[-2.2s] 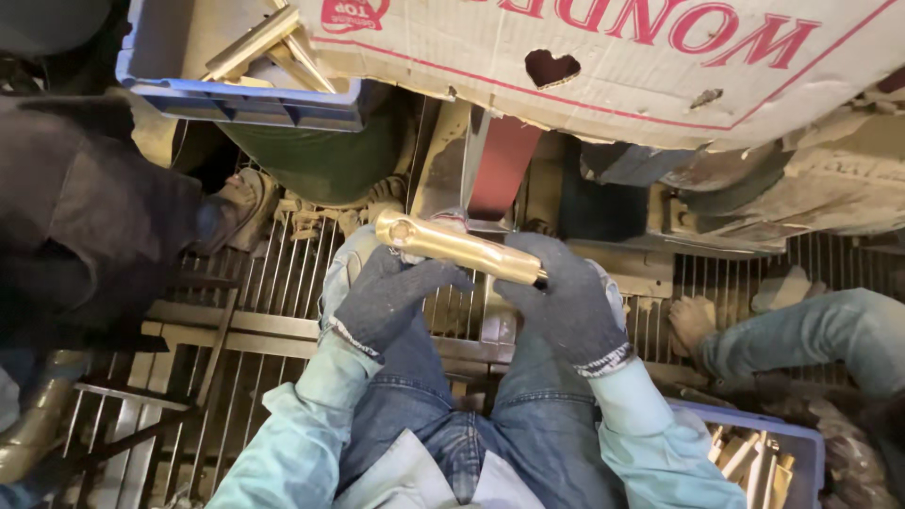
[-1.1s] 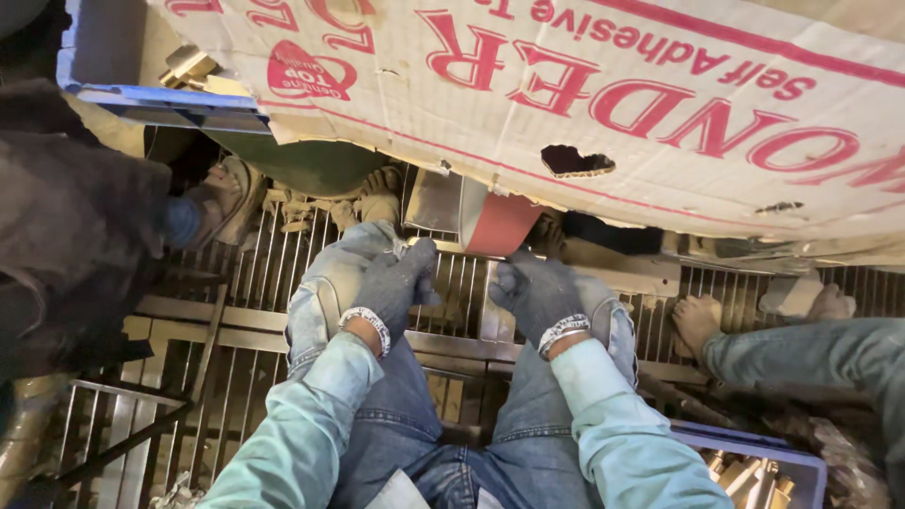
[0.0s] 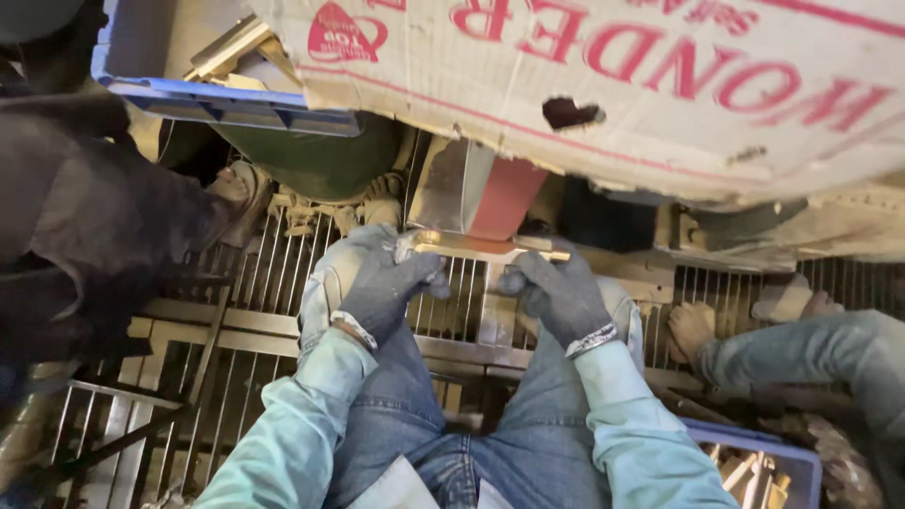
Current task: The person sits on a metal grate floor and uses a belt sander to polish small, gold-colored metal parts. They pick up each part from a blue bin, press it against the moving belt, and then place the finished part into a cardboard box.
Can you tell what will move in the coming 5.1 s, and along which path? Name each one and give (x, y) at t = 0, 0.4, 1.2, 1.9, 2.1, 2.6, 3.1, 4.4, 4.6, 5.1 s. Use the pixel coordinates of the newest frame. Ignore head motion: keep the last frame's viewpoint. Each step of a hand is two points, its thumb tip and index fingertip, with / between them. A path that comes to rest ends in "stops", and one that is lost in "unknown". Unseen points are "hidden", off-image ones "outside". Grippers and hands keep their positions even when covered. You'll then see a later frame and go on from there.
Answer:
gold metal handle part: (484, 249) (458, 244) (497, 263) (492, 256) (508, 259) (518, 261) (515, 272) (467, 311) (475, 280) (485, 307)
left hand: (432, 259)/(438, 264) (429, 245)/(431, 263) (440, 271)/(445, 279) (457, 257)/(456, 282) (461, 260)/(461, 282) (471, 259)/(474, 279) (477, 266)/(479, 282) (472, 275)/(470, 294) (477, 289)/(478, 291) (480, 276)/(481, 292)
right hand: (523, 264)/(520, 250) (494, 276)/(498, 269) (534, 270)/(525, 277) (536, 252)/(532, 262) (546, 258)/(540, 275) (562, 259)/(555, 275) (561, 277)/(547, 287) (455, 353)/(442, 343) (465, 330)/(459, 309) (474, 329)/(474, 326)

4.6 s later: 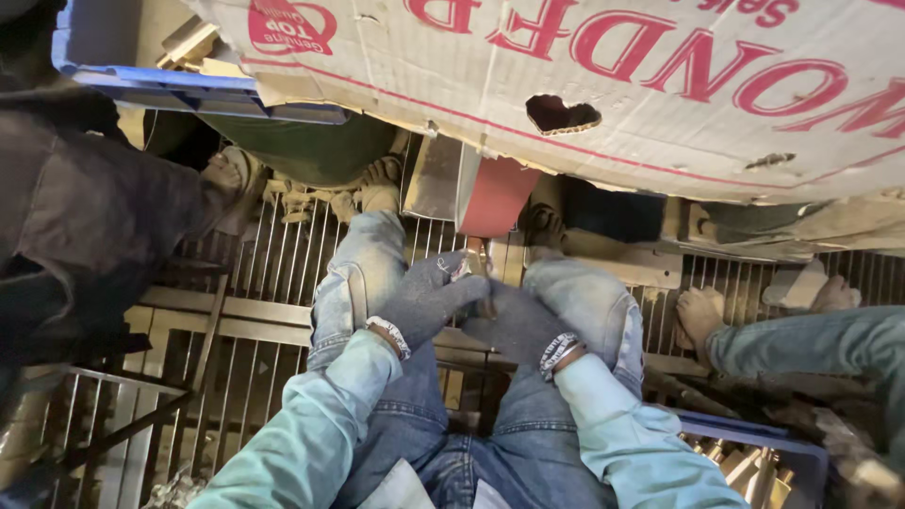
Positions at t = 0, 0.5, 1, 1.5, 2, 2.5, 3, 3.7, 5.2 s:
gold metal handle part: (479, 276) (490, 304) (507, 299) (491, 275) (459, 331) (264, 91) hidden hidden hidden
left hand: (481, 288)/(482, 288) (484, 273)/(485, 288) (490, 266)/(490, 286) (488, 280)/(488, 295) (414, 249)/(440, 262) (312, 160)/(285, 158) (396, 215)/(385, 206) (488, 311)/(490, 300) (513, 313)/(518, 299)
right hand: (468, 327)/(463, 305) (477, 327)/(478, 323) (494, 315)/(487, 316) (502, 306)/(518, 290) (482, 353)/(473, 319) (483, 336)/(490, 319) (479, 333)/(486, 314) (759, 425)/(762, 421) (789, 489)/(795, 474)

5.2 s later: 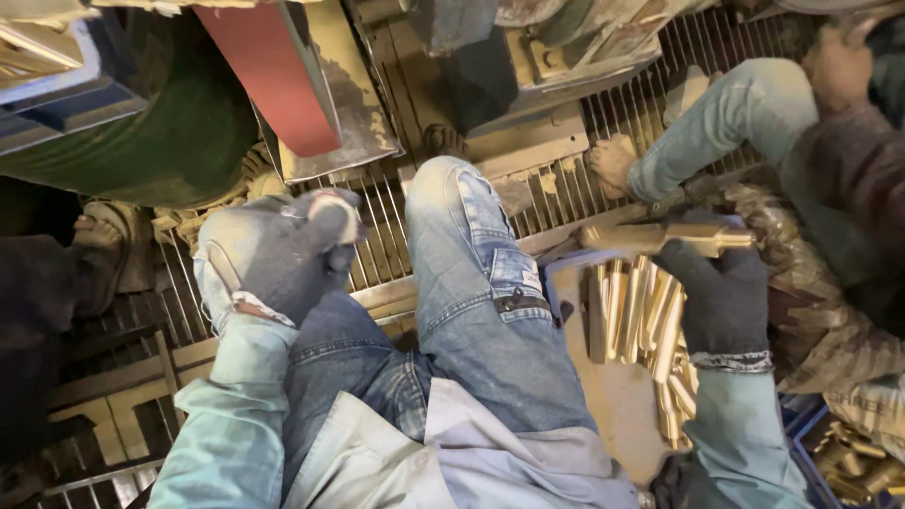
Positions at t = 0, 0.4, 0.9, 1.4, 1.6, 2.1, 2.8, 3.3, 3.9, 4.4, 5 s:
gold metal handle part: (667, 238) (346, 213) (280, 163) (290, 162) (281, 163) (305, 171) (315, 180) (315, 156) (329, 170) (348, 171) (352, 170)
left hand: (344, 216)/(356, 205) (322, 236)/(323, 203) (264, 158)/(277, 163) (271, 147)/(289, 168) (261, 152)/(279, 160) (247, 205)/(252, 171) (276, 191)/(295, 203) (238, 207)/(245, 163) (284, 194)/(301, 189) (293, 198)/(309, 194) (313, 187)/(331, 197)
right hand: (660, 258)/(663, 244) (403, 245)/(395, 201) (322, 195)/(329, 202) (320, 181)/(322, 200) (321, 194)/(325, 196) (357, 176)/(344, 157) (371, 200)/(359, 188) (369, 157)/(359, 126) (364, 176)/(370, 172) (388, 170)/(380, 171) (390, 145)/(391, 163)

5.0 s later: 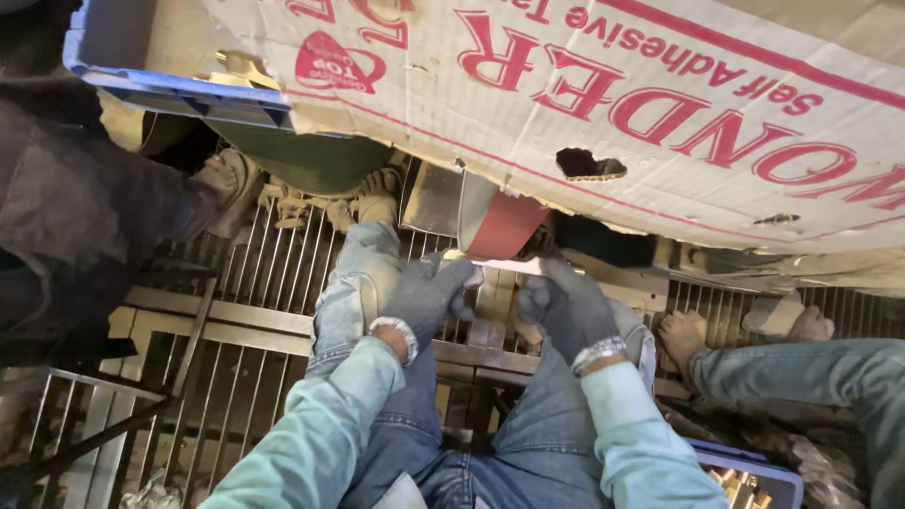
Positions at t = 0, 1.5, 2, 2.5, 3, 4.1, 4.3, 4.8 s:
gold metal handle part: (509, 264) (508, 300) (481, 317) (493, 316) (512, 306) (421, 292) (325, 148) (276, 95)
left hand: (470, 265)/(476, 277) (505, 311)/(518, 286) (491, 282)/(488, 294) (489, 277)/(488, 297) (493, 275)/(493, 294) (357, 241)/(384, 238) (283, 171)/(268, 155) (284, 118)/(282, 128)
right hand: (553, 259)/(545, 275) (497, 344)/(501, 318) (461, 346)/(458, 349) (479, 345)/(476, 343) (498, 323)/(501, 331) (665, 381)/(678, 358) (709, 439)/(717, 430) (636, 460)/(653, 468)

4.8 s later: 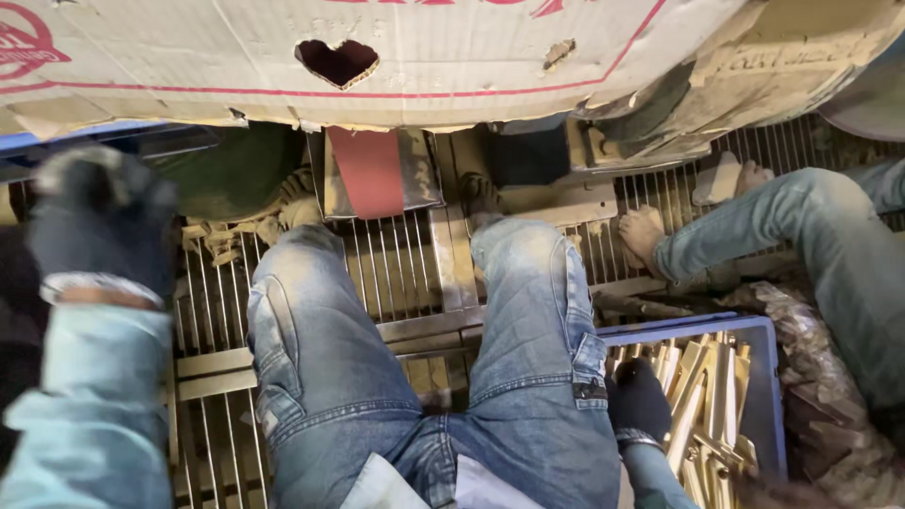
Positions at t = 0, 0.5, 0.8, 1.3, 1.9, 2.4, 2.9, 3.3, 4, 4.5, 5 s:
gold metal handle part: (54, 130) outside stops
gold metal handle part: hidden hidden (655, 304) (344, 242) (335, 212) (325, 221) (360, 224) (364, 227) (372, 223) (380, 222) (370, 222)
left hand: (100, 159)/(102, 170) (396, 296)/(414, 287) (397, 292)/(415, 278) (329, 268)/(342, 252) (325, 193)/(343, 214) (306, 216)/(324, 224) (302, 252)/(310, 238) (316, 227)/(330, 243) (303, 257)/(317, 239) (318, 249)/(334, 252) (325, 232)/(340, 247)
right hand: (604, 369)/(622, 371) (591, 364)/(604, 361) (659, 323)/(663, 309) (389, 287)/(392, 272) (366, 236)/(363, 251) (357, 257)/(360, 245) (414, 218)/(416, 199) (413, 257)/(407, 246) (423, 231)/(421, 199) (424, 222)/(417, 214) (412, 207)/(408, 223)

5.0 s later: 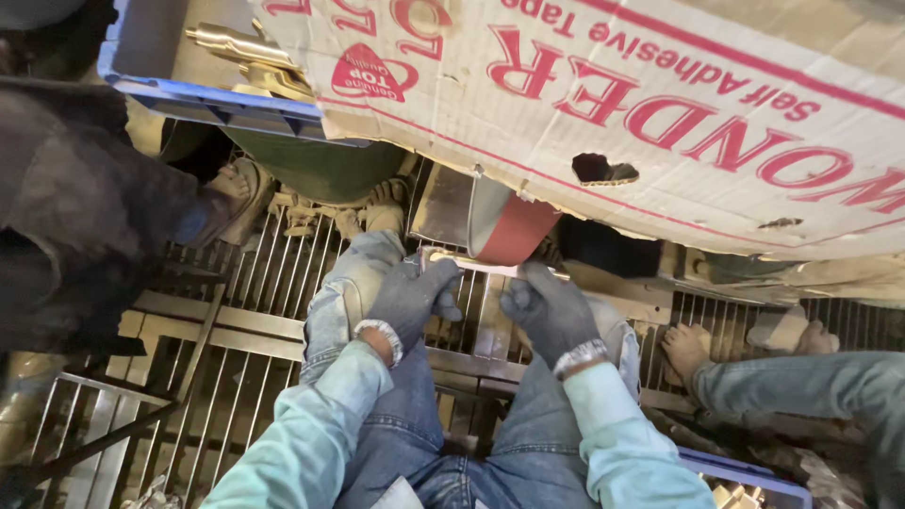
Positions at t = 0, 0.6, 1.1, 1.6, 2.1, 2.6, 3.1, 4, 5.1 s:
gold metal handle part: (489, 266) (521, 271) (527, 276) (538, 283) (542, 292) (538, 295) (524, 328) (480, 296) (504, 293)
left hand: (451, 262)/(455, 278) (463, 277)/(470, 283) (470, 278)/(474, 288) (481, 283)/(483, 296) (488, 289)/(492, 300) (497, 283)/(500, 296) (504, 342)/(522, 308) (489, 306)/(484, 311) (499, 295)/(496, 312)
right hand: (530, 266)/(520, 278) (553, 287)/(544, 300) (558, 289)/(547, 308) (563, 291)/(556, 317) (565, 298)/(558, 311) (578, 302)/(558, 310) (530, 367)/(541, 328) (466, 352)/(467, 339) (504, 329)/(514, 310)

